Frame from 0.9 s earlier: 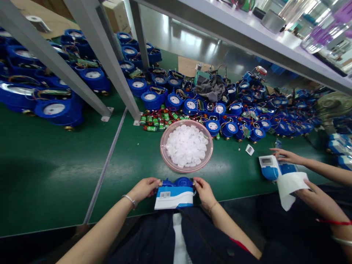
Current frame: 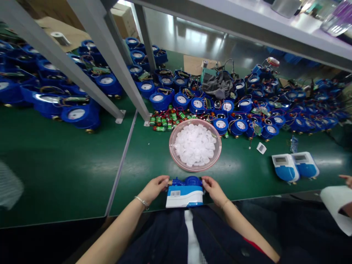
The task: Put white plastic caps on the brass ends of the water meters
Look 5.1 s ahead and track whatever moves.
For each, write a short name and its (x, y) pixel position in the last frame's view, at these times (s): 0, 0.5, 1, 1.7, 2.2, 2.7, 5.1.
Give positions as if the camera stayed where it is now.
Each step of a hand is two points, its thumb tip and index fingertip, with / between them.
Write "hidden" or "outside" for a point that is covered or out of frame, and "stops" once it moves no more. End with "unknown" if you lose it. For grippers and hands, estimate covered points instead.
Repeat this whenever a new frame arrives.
left hand: (169, 180)/(169, 177) (170, 187)/(170, 181) (169, 178)/(166, 189) (167, 180)/(167, 176) (169, 180)/(168, 183) (171, 184)/(168, 182) unknown
right hand: (204, 181)/(202, 178) (203, 182)/(201, 181) (202, 185)/(200, 181) (204, 183)/(201, 181) (204, 184)/(202, 180) (203, 182)/(201, 186) unknown

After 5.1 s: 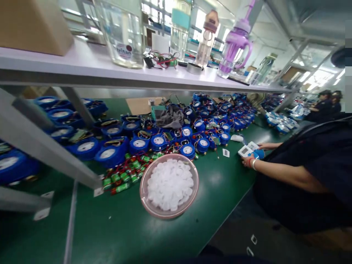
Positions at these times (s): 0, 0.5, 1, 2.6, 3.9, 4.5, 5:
blue and white water meter: (247, 153) (247, 153) (247, 153) (233, 255) outside outside outside

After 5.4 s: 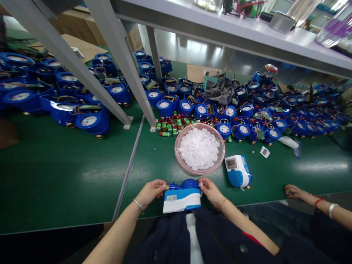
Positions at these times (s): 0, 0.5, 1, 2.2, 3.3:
left hand: (167, 185)/(166, 185) (167, 188)/(167, 186) (167, 188)/(166, 188) (165, 193)/(164, 182) (166, 185)/(165, 192)

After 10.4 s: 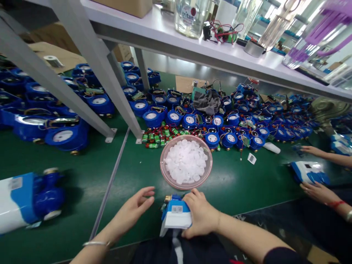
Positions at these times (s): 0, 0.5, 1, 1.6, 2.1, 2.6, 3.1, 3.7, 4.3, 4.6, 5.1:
blue and white water meter: (177, 213) (181, 206) (181, 206) (181, 207) (183, 209) stops
white plastic cap: hidden hidden (155, 176) (167, 195) (164, 200) (164, 202) (163, 202) (162, 204) (164, 200) hidden hidden
white plastic cap: hidden hidden (197, 172) (200, 195) (200, 195) (199, 196) (200, 196) (199, 196) (199, 194) (199, 194) hidden
left hand: (155, 196)/(159, 187) (177, 168)/(179, 169) (157, 178)/(155, 176) (167, 193)/(166, 194) (168, 201)/(166, 198) (164, 199)/(164, 201) (166, 204)/(163, 199) (164, 208)/(164, 202) (166, 202)/(165, 199) (164, 194)/(164, 190) (164, 176)/(177, 181)
right hand: (185, 240)/(183, 204) (183, 181)/(185, 176) (200, 176)/(197, 173) (200, 197)/(200, 191) (200, 193)/(198, 197) (199, 199)/(199, 194) (201, 192)/(198, 197) (199, 195)/(198, 193) (198, 189)/(197, 190) (199, 183)/(197, 187) (192, 178)/(187, 179)

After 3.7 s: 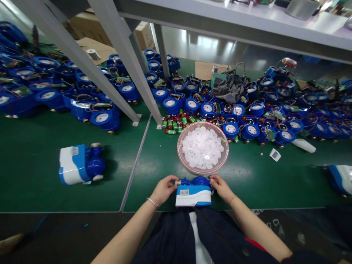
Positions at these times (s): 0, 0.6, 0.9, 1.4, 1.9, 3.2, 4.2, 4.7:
blue and white water meter: (194, 192) (194, 191) (194, 192) (194, 192) (194, 192) (196, 201) (195, 200) (187, 203)
pink bowl of white caps: (203, 147) (203, 147) (202, 146) (198, 143) (198, 142) (204, 156) stops
left hand: (178, 187)/(178, 181) (180, 181)/(179, 179) (179, 174)/(179, 171) (179, 158)/(191, 165) (180, 157)/(190, 168) (179, 185)/(177, 180) (177, 192)/(178, 186) (172, 198)/(176, 195)
right hand: (211, 181)/(210, 179) (211, 175)/(210, 176) (212, 169)/(209, 173) (206, 164)/(201, 164) unknown

